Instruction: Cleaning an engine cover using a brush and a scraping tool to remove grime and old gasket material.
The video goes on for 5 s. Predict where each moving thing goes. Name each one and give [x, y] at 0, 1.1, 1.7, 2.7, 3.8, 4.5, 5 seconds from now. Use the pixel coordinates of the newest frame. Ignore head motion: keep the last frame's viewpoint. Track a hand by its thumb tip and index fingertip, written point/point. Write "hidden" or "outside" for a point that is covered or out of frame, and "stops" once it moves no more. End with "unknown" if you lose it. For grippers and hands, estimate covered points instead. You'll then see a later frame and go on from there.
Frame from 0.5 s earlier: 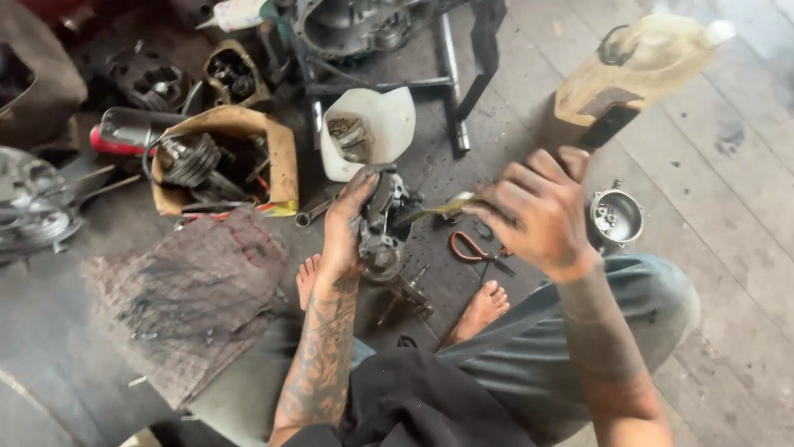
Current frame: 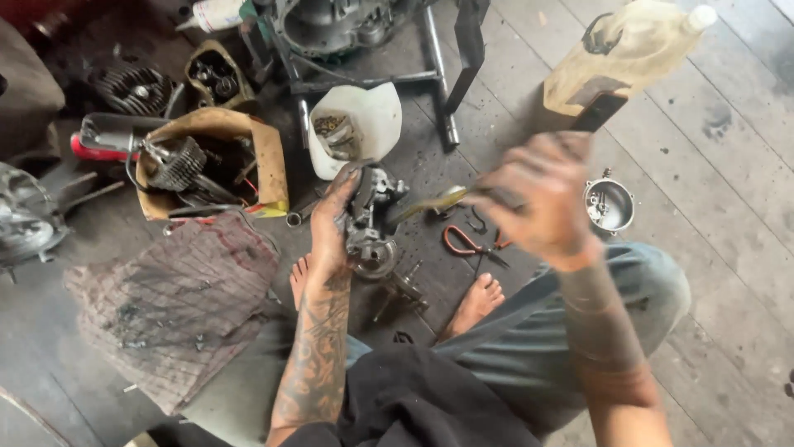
grimy metal engine cover: [371, 221] [373, 207] [370, 209] [388, 211] [398, 226] [395, 222] [404, 229]
yellow-necked cleaning brush: [474, 195] [500, 176] [515, 148] [506, 187] [478, 170] [471, 171] [457, 194]
left hand: [349, 183]/[357, 168] [363, 187]/[385, 167] [357, 187]/[387, 173] [374, 183]/[393, 176] [387, 195]/[409, 199] stops
right hand: [468, 182]/[497, 182] [490, 179]/[511, 172] [497, 157]/[518, 156] [491, 185]/[514, 179] [460, 179]/[480, 174] [451, 177]/[477, 174] [452, 185]/[476, 182]

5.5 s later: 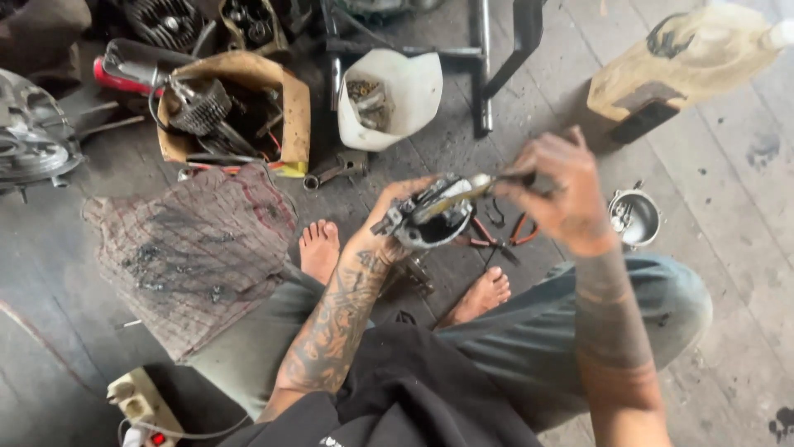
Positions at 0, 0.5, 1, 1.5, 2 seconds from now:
grimy metal engine cover: [429, 211] [428, 213] [423, 207] [420, 223] [402, 189]
yellow-necked cleaning brush: [496, 180] [505, 173] [519, 163] [550, 148] [594, 123]
left hand: [428, 177]/[447, 179] [428, 177]/[445, 181] [425, 174]/[442, 177] [417, 188]/[446, 184] [379, 174]/[384, 171]
right hand: [492, 180]/[513, 180] [498, 177]/[515, 178] [493, 171]/[517, 170] [533, 153]/[557, 148] [602, 139]/[611, 133]

